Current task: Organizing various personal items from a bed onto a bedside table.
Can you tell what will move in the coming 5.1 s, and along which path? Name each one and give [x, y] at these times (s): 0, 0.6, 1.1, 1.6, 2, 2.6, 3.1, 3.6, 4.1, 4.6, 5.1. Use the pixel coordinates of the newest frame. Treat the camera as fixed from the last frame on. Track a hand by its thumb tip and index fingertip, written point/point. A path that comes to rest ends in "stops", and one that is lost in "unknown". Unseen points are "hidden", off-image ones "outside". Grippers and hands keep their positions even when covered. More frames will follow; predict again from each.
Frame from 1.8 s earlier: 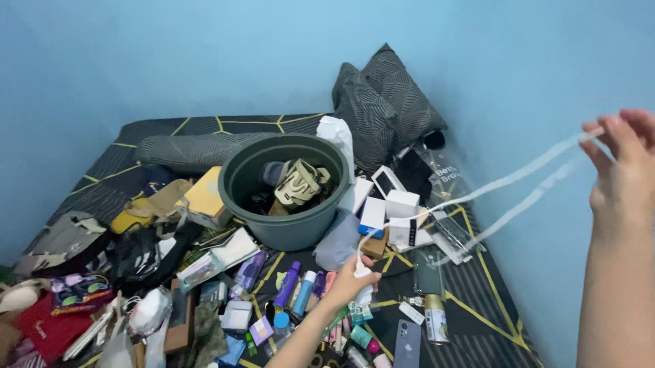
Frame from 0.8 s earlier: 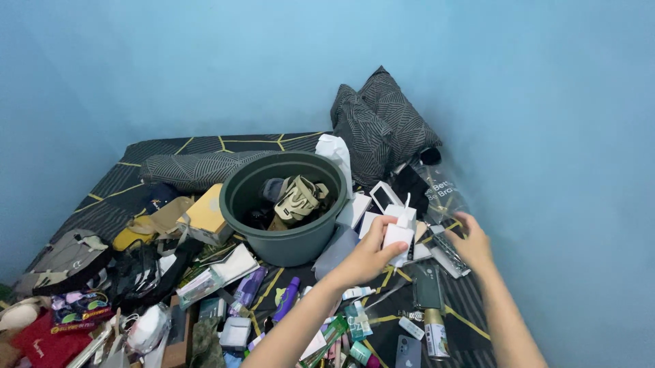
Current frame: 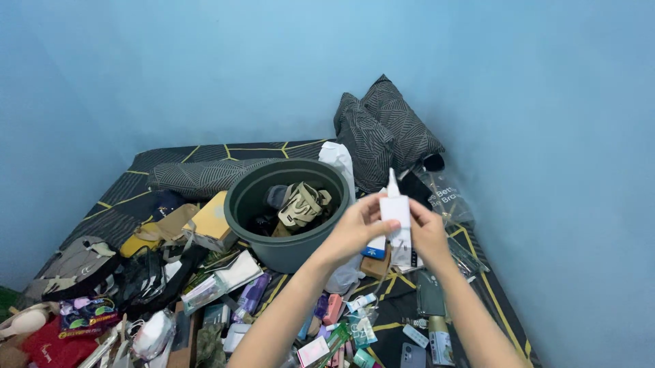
white charger with white cable: [395, 213] [364, 189] [392, 238] [380, 191] [372, 203] [399, 236] [375, 198] [386, 226] [391, 224] [367, 199] [369, 200]
left hand: [398, 225]/[398, 198] [368, 201]/[361, 176] [387, 250]/[397, 220] [381, 202]/[377, 176] [373, 213]/[373, 187] [392, 249]/[403, 217] [379, 207]/[373, 184] [383, 237]/[388, 208] [384, 238]/[392, 209] [367, 206]/[363, 184] [368, 202]/[364, 181]
right hand: [401, 212]/[396, 197] [400, 236]/[401, 230] [410, 202]/[414, 194] [397, 226]/[390, 213] [395, 235]/[398, 228] [427, 205]/[420, 197] [387, 247]/[386, 235] [427, 223]/[421, 211] [415, 220]/[405, 206] [378, 266]/[373, 256] [384, 283]/[369, 291]

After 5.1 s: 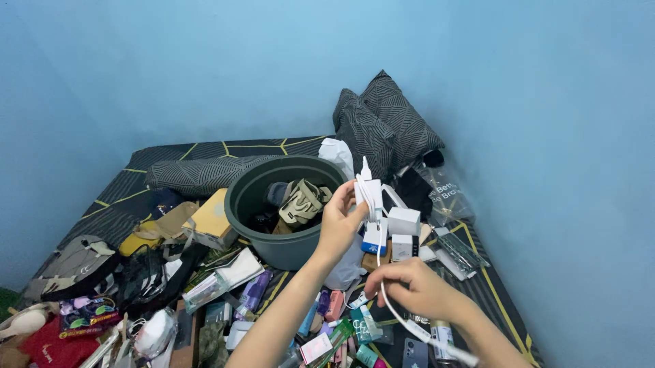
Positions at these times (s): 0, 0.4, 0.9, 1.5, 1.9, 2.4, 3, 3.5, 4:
white charger with white cable: [369, 199] [369, 202] [397, 260] [373, 236] [367, 239] [366, 240] [361, 230] stops
left hand: [369, 202]/[364, 180] [368, 209]/[363, 186] [388, 273]/[400, 242] [352, 227]/[379, 215] [371, 233]/[379, 226] [366, 231]/[374, 228] [367, 226]/[371, 220] [368, 228]/[370, 217] [371, 232]/[372, 226]
right hand: [386, 283]/[371, 291] [381, 285]/[367, 277] [432, 203]/[424, 204] [397, 250]/[393, 243] [393, 244]/[392, 239] [389, 245]/[384, 238] [375, 258]/[377, 245] [372, 263]/[377, 240] [379, 261]/[383, 239]

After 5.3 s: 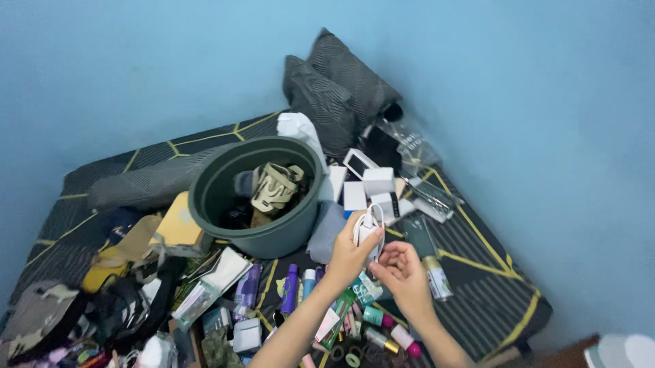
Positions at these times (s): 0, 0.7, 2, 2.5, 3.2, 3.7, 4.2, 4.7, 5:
white charger with white cable: [368, 233] [507, 344] outside outside outside outside outside stops
left hand: [378, 231]/[374, 219] [518, 354]/[505, 319] outside outside outside outside outside [441, 343]/[446, 348] [397, 298]/[401, 300]
right hand: [374, 269]/[382, 251] outside/[493, 350] outside outside outside outside outside outside [444, 304]/[453, 295]

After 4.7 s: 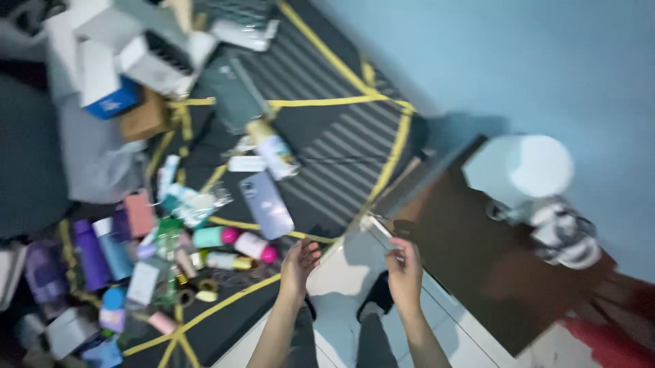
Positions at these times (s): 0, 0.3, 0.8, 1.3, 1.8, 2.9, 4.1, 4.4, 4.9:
Glade air freshener can with gold cap: [272, 149] [272, 149] [261, 147] [289, 187] [425, 256] [654, 282] [590, 273] stops
small white remote control: [246, 164] [246, 164] [246, 164] [246, 164] [246, 164] [246, 164] [246, 164] [246, 164] [220, 164]
left hand: [299, 243]/[311, 240] [237, 209]/[248, 206] [236, 188]/[244, 186] [300, 206]/[299, 189] [398, 244]/[422, 260] [527, 300]/[523, 285] [380, 241]/[385, 228] [248, 195]/[250, 191] [206, 180]/[200, 166]
right hand: [390, 252]/[392, 241] [290, 195]/[297, 179] [261, 173]/[279, 141] [282, 212]/[308, 180] [444, 276]/[449, 246] [594, 280]/[632, 281] [451, 256]/[488, 253] [308, 209]/[317, 191] [231, 171]/[232, 156]

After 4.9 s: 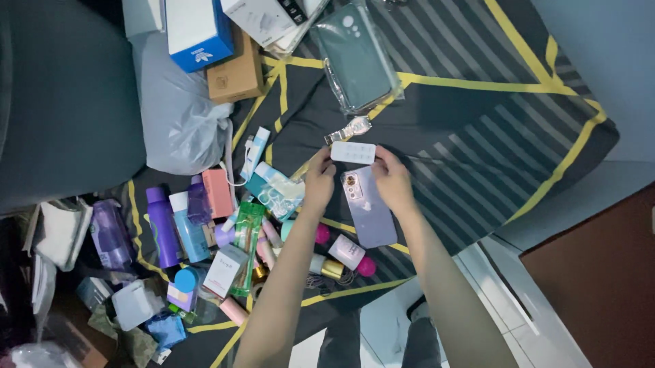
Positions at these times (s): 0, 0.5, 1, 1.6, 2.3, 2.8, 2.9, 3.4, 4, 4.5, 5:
small white remote control: [353, 152] [397, 180] [596, 263] outside outside outside stops
lavender-blue smartphone: [368, 208] [368, 208] [368, 208] [368, 208] [368, 208] [368, 208] [368, 208] [378, 214] [395, 203] [389, 211] [487, 255]
left hand: [331, 168]/[325, 148] [371, 189]/[372, 171] [558, 285]/[556, 262] outside outside [590, 276]/[581, 264] [544, 266]/[537, 256] [360, 238]/[361, 231] [313, 235]/[311, 226] [329, 233]/[329, 224] [460, 287]/[453, 252]
right hand: [373, 165]/[375, 146] [425, 182]/[425, 168] [611, 286]/[609, 270] outside outside outside outside [412, 249]/[416, 237] [366, 219]/[387, 190] [390, 208]/[405, 199] [513, 268]/[513, 261]

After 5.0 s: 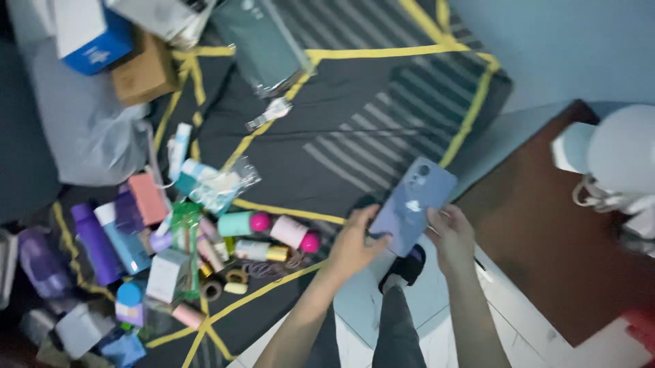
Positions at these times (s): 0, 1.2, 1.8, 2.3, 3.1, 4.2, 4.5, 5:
lavender-blue smartphone: [412, 205] [516, 192] [514, 193] [501, 189] stops
silver metal wristwatch: [272, 112] [272, 112] [272, 112] [272, 112] [265, 106] [321, 183] [365, 213] [450, 232]
left hand: [383, 235]/[372, 205] [488, 232]/[483, 187] [484, 230]/[487, 185] [405, 193]/[383, 167] [260, 138]/[257, 130] [301, 170]/[311, 181] [358, 191]/[367, 201] [429, 207]/[435, 215]
right hand: [430, 209]/[431, 205] [524, 201]/[528, 202] [522, 203]/[525, 204] [458, 196]/[477, 184] [278, 211]/[284, 193] [344, 213]/[357, 178] [373, 242]/[384, 198] [446, 251]/[446, 243]

